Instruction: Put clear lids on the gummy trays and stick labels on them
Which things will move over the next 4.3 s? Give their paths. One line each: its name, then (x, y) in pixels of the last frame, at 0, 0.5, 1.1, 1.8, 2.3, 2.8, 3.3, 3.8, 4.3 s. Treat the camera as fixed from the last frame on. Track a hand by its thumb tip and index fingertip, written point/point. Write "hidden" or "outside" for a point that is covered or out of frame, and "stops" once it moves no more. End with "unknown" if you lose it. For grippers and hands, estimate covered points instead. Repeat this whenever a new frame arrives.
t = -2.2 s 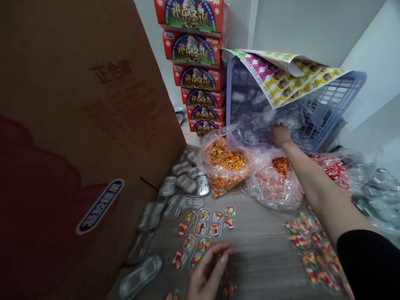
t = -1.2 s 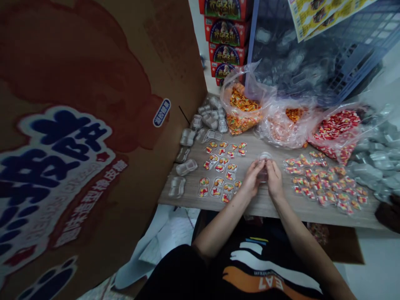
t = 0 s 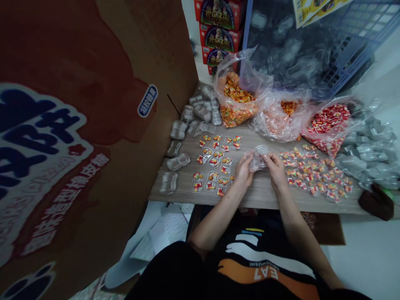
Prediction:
stack of clear plastic lids: (258, 159) (227, 152) (218, 155) (250, 162) (260, 178) (250, 179) (252, 180) (260, 193) (261, 194)
clear tray of gummies: (237, 142) (237, 142) (242, 141) (263, 157) (263, 157) (262, 156) (263, 164) (268, 167) (267, 169)
left hand: (256, 153)/(254, 153) (228, 150)/(225, 148) (218, 151)/(215, 152) (247, 157)/(244, 158) (264, 176)/(257, 175) (252, 176)/(247, 176) (255, 177)/(250, 177) (263, 190)/(257, 190) (263, 190)/(258, 189)
right hand: (265, 155)/(264, 159) (246, 143)/(243, 146) (240, 148)/(243, 134) (264, 169)/(266, 171) (278, 169)/(276, 172) (266, 163)/(258, 154) (262, 171)/(260, 163) (269, 175)/(262, 165) (260, 180)/(259, 164)

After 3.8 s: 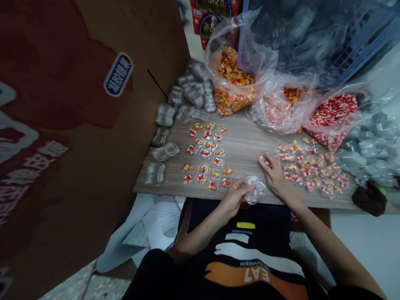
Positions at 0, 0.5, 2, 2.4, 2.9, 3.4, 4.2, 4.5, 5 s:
stack of clear plastic lids: (254, 189) (255, 190) (212, 176) (214, 172) (246, 177) (240, 181) (239, 182) (240, 181) (243, 181)
clear tray of gummies: (227, 177) (227, 177) (227, 177) (233, 177) (259, 170) (259, 170) (255, 173) (255, 172) (276, 166)
left hand: (257, 187)/(251, 186) (257, 187)/(252, 185) (214, 173)/(211, 168) (216, 168)/(214, 165) (248, 174)/(246, 173) (241, 178)/(239, 178) (242, 179)/(239, 178) (243, 179)/(240, 177) (247, 179)/(243, 177)
right hand: (265, 170)/(259, 159) (255, 174)/(255, 157) (231, 185)/(236, 163) (232, 184)/(232, 161) (259, 175)/(258, 175) (272, 171)/(268, 169) (256, 179)/(254, 166) (255, 179)/(250, 167) (265, 173)/(260, 169)

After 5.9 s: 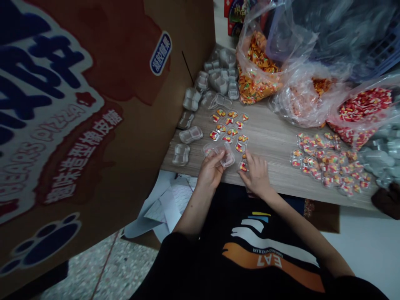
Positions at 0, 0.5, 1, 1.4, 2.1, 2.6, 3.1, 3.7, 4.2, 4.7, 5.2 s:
stack of clear plastic lids: (223, 154) (265, 166) (264, 168) (259, 165) (257, 163) (257, 164) (257, 165) (256, 165) (256, 165) (251, 171) (243, 168)
clear tray of gummies: (244, 163) (279, 155) (279, 155) (279, 155) (279, 156) (279, 156) (279, 161) (280, 164) (285, 166) hidden hidden
clear tray of gummies: (241, 143) (241, 143) (241, 143) (241, 143) (241, 143) (241, 143) (241, 143) (241, 143) (241, 143) (241, 143) (252, 149)
left hand: (226, 151)/(223, 149) (267, 164)/(263, 161) (267, 165)/(263, 163) (263, 163)/(258, 161) (261, 162)/(258, 160) (261, 162)/(258, 160) (259, 164)/(257, 160) (258, 163)/(256, 159) (258, 163)/(256, 159) (255, 170)/(251, 168) (246, 165)/(244, 161)
right hand: (239, 171)/(245, 150) (276, 161)/(272, 156) (275, 158)/(276, 157) (289, 150)/(289, 151) (268, 162)/(273, 148) (266, 164)/(273, 148) (270, 166)/(275, 152) (278, 169)/(275, 159) (282, 168)/(286, 155) (267, 150)/(270, 139) (250, 155)/(250, 138)

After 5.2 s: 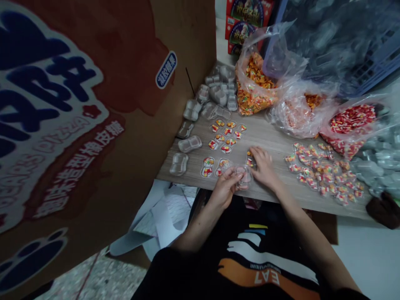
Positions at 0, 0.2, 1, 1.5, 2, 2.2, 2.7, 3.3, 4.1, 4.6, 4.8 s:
stack of clear plastic lids: (242, 178) (250, 177) (246, 174) (247, 174) (245, 175) (245, 176) (245, 173) (248, 177) (242, 177) (258, 175) (261, 165)
clear tray of gummies: (250, 158) (261, 160) (260, 160) (260, 161) (257, 168) (263, 166) (282, 163) hidden hidden hidden hidden
clear tray of gummies: (240, 132) (240, 132) (240, 132) (240, 132) (240, 132) (240, 132) (240, 132) (240, 132) (250, 148) (266, 158) (266, 158)
left hand: (245, 175)/(242, 170) (255, 175)/(250, 170) (250, 172)/(248, 166) (250, 172)/(248, 166) (248, 171)/(245, 165) (246, 172)/(244, 166) (248, 171)/(246, 166) (252, 173)/(249, 167) (244, 172)/(241, 167) (263, 170)/(257, 165) (266, 161)/(262, 157)
right hand: (248, 165)/(248, 148) (264, 166)/(262, 156) (268, 162)/(264, 162) (257, 174)/(259, 158) (252, 175)/(252, 159) (256, 168)/(259, 155) (278, 169)/(275, 158) (265, 157)/(261, 151) (249, 152)/(243, 137) (264, 169)/(262, 162) (267, 162)/(266, 158)

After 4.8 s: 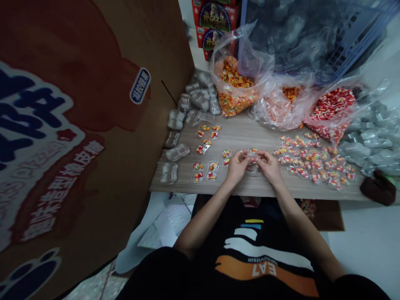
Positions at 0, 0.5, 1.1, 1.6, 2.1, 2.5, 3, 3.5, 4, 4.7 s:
clear tray of gummies: (253, 155) (254, 157) (255, 157) (259, 166) (280, 165) (286, 153) hidden hidden hidden hidden
clear tray of gummies: (226, 157) (226, 157) (226, 157) (226, 157) (226, 157) (226, 157) (226, 157) (226, 157) (226, 156) (243, 163)
left hand: (253, 157)/(249, 154) (249, 156)/(250, 151) (249, 160)/(251, 152) (257, 163)/(255, 160) (279, 164)/(274, 165) (264, 162)/(259, 165) (268, 176)/(265, 178) (216, 156)/(220, 152) (223, 159)/(221, 150) (239, 165)/(239, 155)
right hand: (254, 158)/(254, 155) (257, 149)/(254, 147) (257, 153)/(259, 146) (258, 163)/(263, 161) (285, 157)/(284, 161) (291, 145)/(289, 146) (256, 171)/(256, 172) (227, 153)/(225, 148) (225, 148)/(222, 146) (244, 163)/(243, 161)

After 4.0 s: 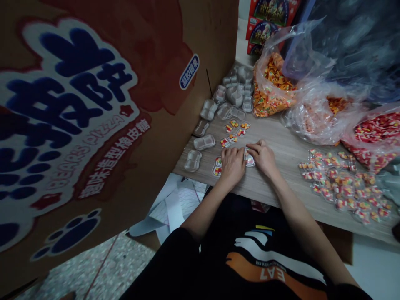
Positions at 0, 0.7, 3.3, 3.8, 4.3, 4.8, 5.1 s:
clear tray of gummies: (249, 157) (264, 168) hidden hidden hidden hidden hidden
small bunch of clear plastic lids: hidden hidden hidden hidden (367, 98) (290, 183) (290, 188)
left hand: (246, 159)/(246, 150) (260, 169)/(263, 159) (238, 146)/(242, 146) (221, 163)/(219, 153) (232, 168)/(224, 152) (247, 157)/(241, 141) (246, 134)/(240, 123)
right hand: (250, 149)/(246, 146) (266, 168)/(264, 166) (341, 76)/(339, 81) unknown

